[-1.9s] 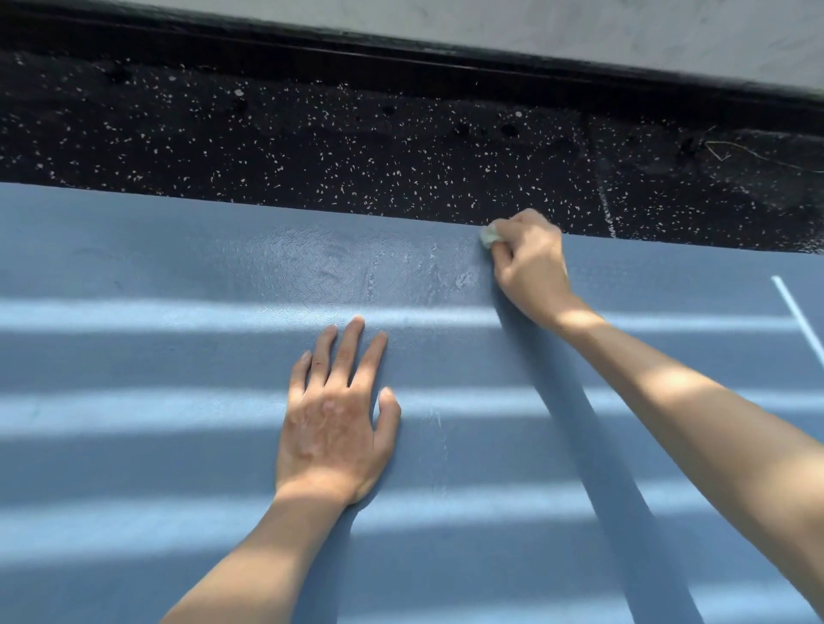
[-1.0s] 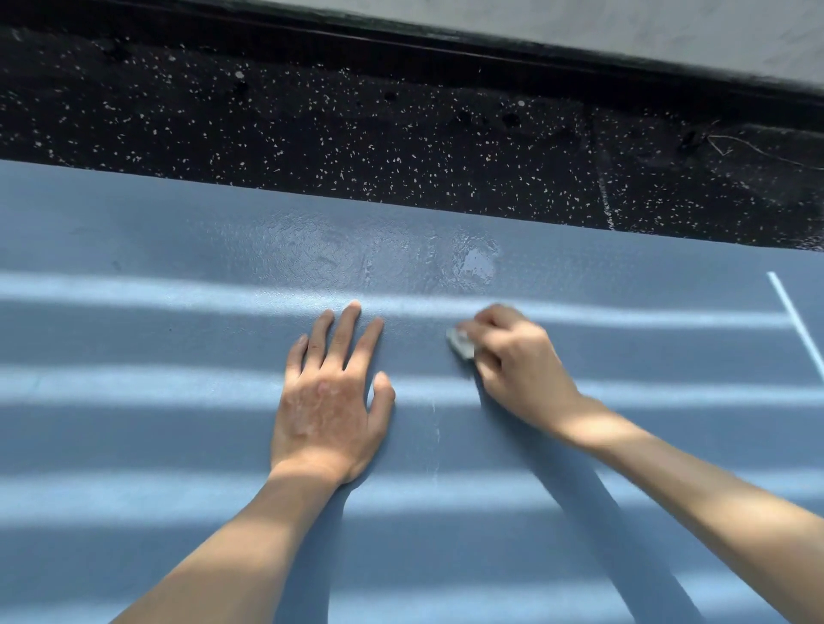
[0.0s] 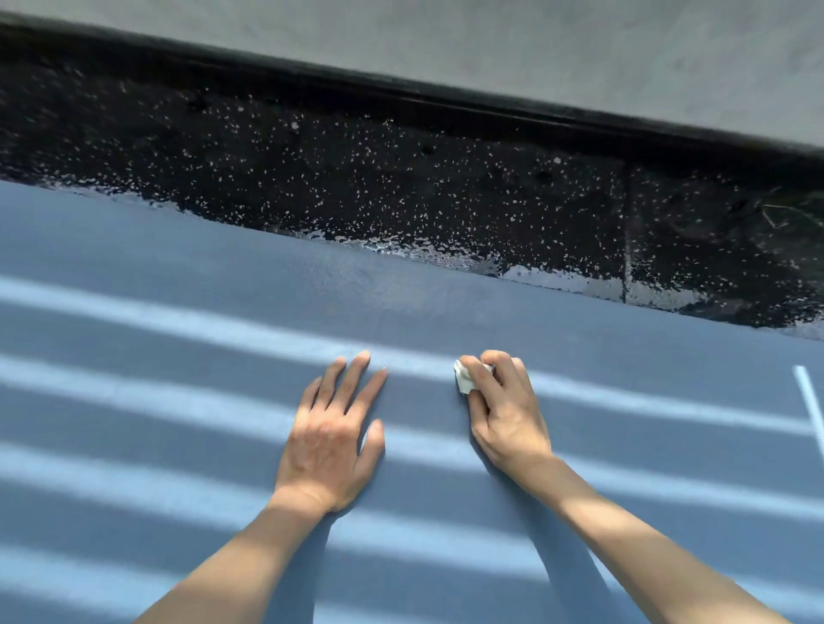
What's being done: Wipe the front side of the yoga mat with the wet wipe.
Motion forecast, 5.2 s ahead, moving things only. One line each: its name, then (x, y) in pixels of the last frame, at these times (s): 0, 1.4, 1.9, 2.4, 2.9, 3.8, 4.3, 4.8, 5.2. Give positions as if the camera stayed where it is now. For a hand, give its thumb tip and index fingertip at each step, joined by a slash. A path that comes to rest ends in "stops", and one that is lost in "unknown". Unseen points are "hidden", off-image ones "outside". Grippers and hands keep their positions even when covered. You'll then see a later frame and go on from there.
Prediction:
crumpled white wet wipe: (466, 376) (448, 522) outside outside outside outside outside outside (511, 585)
left hand: (372, 421)/(375, 373) (386, 490)/(368, 440) (388, 595)/(375, 533) (394, 617)/(378, 544) outside outside outside (432, 585)/(424, 521) (452, 497)/(443, 433)
right hand: (480, 383)/(463, 365) (465, 529)/(452, 529) outside outside outside outside outside outside (528, 602)/(520, 583)

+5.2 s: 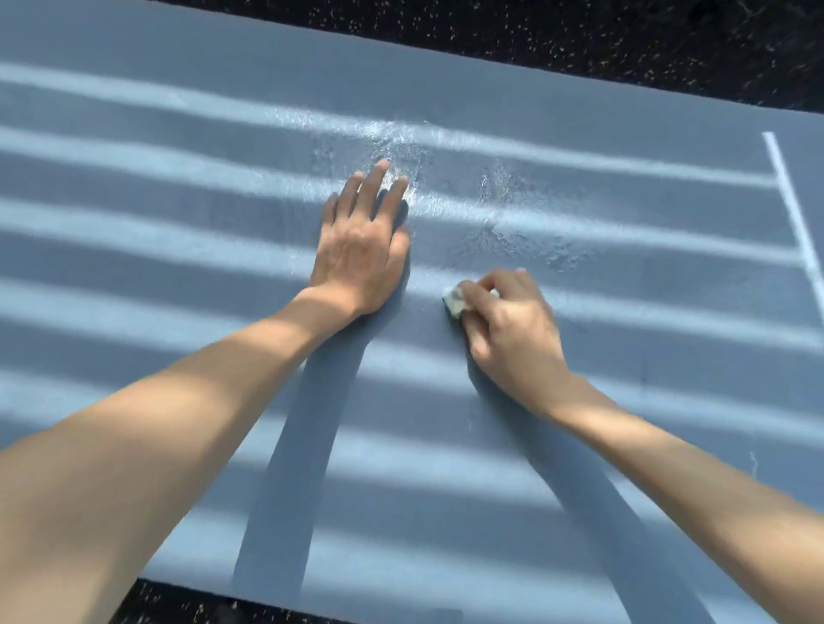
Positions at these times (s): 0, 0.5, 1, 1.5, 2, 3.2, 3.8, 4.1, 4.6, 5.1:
crumpled white wet wipe: (456, 302) (462, 241) (501, 125) (518, 80) (510, 116) (531, 186) (533, 217) (526, 244) (482, 330) (503, 354)
left hand: (400, 227)/(395, 186) (421, 164)/(415, 143) (418, 161)/(417, 134) (419, 162)/(416, 133) (418, 161)/(415, 132) (421, 159)/(418, 129) (420, 161)/(418, 131) (422, 160)/(419, 132) (430, 186)/(415, 151) (413, 352)/(407, 303)
right hand: (471, 309)/(466, 307) (470, 237)/(470, 247) (507, 127)/(501, 140) (526, 83)/(520, 103) (526, 124)/(517, 138) (539, 178)/(536, 200) (538, 215)/(529, 222) (536, 234)/(527, 252) (495, 329)/(491, 338) (511, 349)/(507, 363)

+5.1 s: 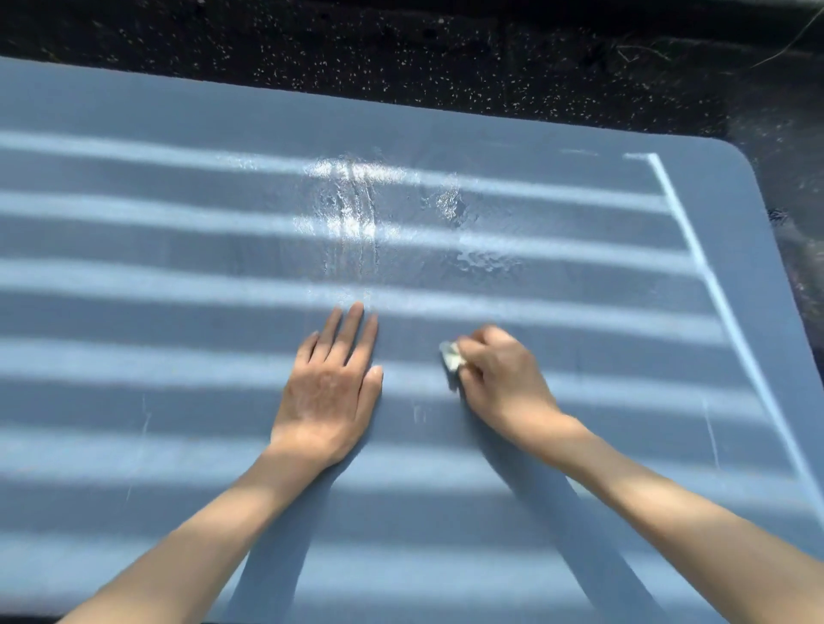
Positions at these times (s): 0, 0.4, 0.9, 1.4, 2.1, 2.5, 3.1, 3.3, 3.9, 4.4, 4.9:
crumpled white wet wipe: (452, 359) (442, 415) (415, 564) (430, 613) outside (487, 559) (487, 477) (489, 452) (506, 336) (508, 273) (488, 258)
left hand: (372, 367)/(364, 324) (375, 367)/(365, 329) (380, 439)/(370, 388) (386, 470)/(373, 415) (386, 468)/(373, 413) (386, 467)/(373, 412) (408, 385)/(393, 337) (418, 341)/(405, 298) (441, 218)/(427, 178) (446, 217)/(433, 177) (449, 222)/(429, 193)
right hand: (458, 353)/(458, 367) (453, 419)/(452, 423) (423, 562)/(432, 563) (442, 606)/(443, 608) outside (494, 547)/(491, 549) (499, 483)/(490, 481) (497, 456)/(488, 452) (514, 341)/(509, 345) (516, 268)/(508, 275) (500, 258)/(492, 264)

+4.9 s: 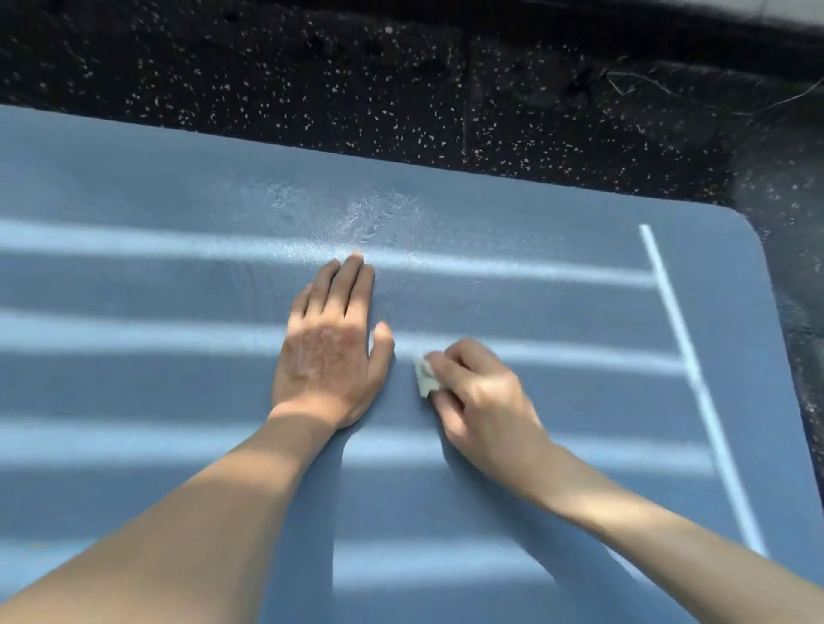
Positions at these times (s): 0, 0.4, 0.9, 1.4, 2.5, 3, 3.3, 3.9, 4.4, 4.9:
crumpled white wet wipe: (427, 377) (428, 310) (461, 194) (435, 183) (486, 236) (508, 220) (494, 267) (485, 382) (496, 394) (478, 530)
left hand: (378, 323)/(358, 273) (379, 323)/(359, 273) (377, 324)/(359, 276) (376, 325)/(359, 275) (375, 324)/(358, 273) (376, 322)/(358, 272) (377, 320)/(357, 269) (381, 322)/(359, 269) (376, 312)/(361, 256) (397, 492)/(382, 433)
right hand: (440, 382)/(433, 380) (433, 311)/(432, 321) (463, 195)/(461, 216) (443, 188)/(436, 206) (490, 238)/(488, 258) (515, 223)/(512, 236) (498, 261)/(495, 272) (492, 379)/(488, 385) (509, 399)/(502, 401) (487, 533)/(490, 543)

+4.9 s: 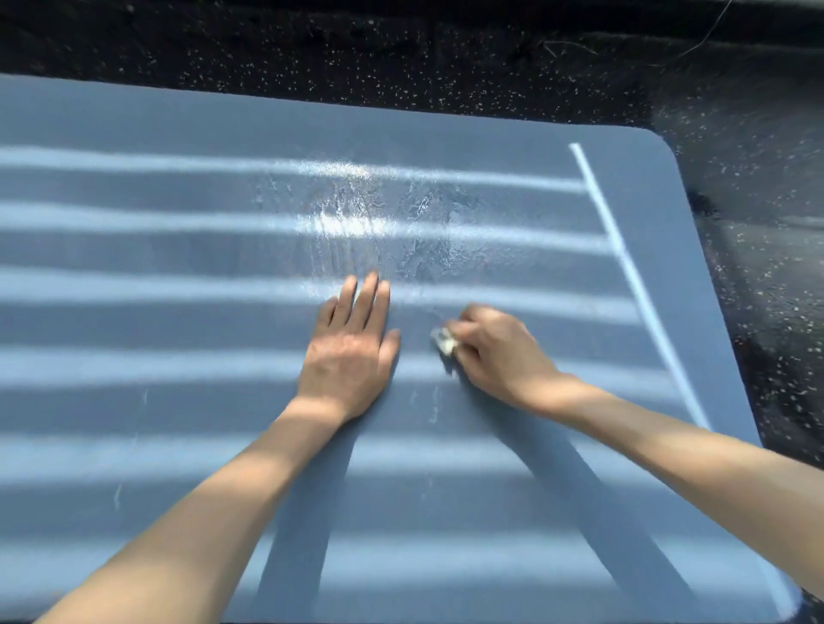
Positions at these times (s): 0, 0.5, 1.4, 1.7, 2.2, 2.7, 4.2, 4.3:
crumpled white wet wipe: (444, 342) (448, 407) (456, 509) (463, 559) (498, 615) (497, 537) (515, 309) (483, 358)
left hand: (386, 334)/(373, 299) (392, 349)/(377, 308) (390, 403)/(380, 359) (391, 403)/(382, 357) (392, 402)/(382, 357) (391, 404)/(382, 358) (443, 235)/(427, 202) (445, 219)/(432, 185)
right hand: (450, 340)/(455, 353) (460, 406)/(463, 412) (466, 495)/(476, 509) (475, 555)/(475, 552) (504, 602)/(514, 607) (503, 539)/(499, 536) (522, 316)/(518, 322) (488, 358)/(488, 367)

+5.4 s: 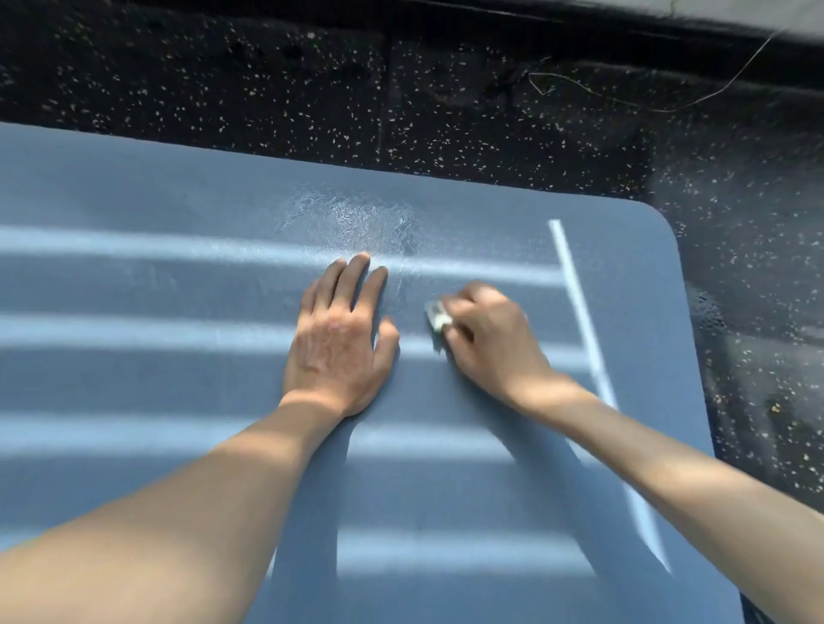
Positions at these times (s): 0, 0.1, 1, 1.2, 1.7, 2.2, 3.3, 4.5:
crumpled white wet wipe: (439, 316) (444, 262) (468, 175) (476, 205) (490, 234) (512, 224) (497, 351) (478, 593)
left hand: (384, 319)/(373, 275) (384, 320)/(373, 275) (381, 322)/(370, 277) (381, 321)/(371, 277) (383, 321)/(372, 276) (384, 321)/(371, 275) (385, 319)/(373, 272) (398, 566)/(394, 488)
right hand: (450, 311)/(446, 318) (453, 272)/(445, 278) (475, 180)/(466, 200) (484, 210)/(480, 228) (497, 241)/(493, 259) (517, 226)/(520, 249) (504, 340)/(503, 346) (491, 602)/(483, 586)

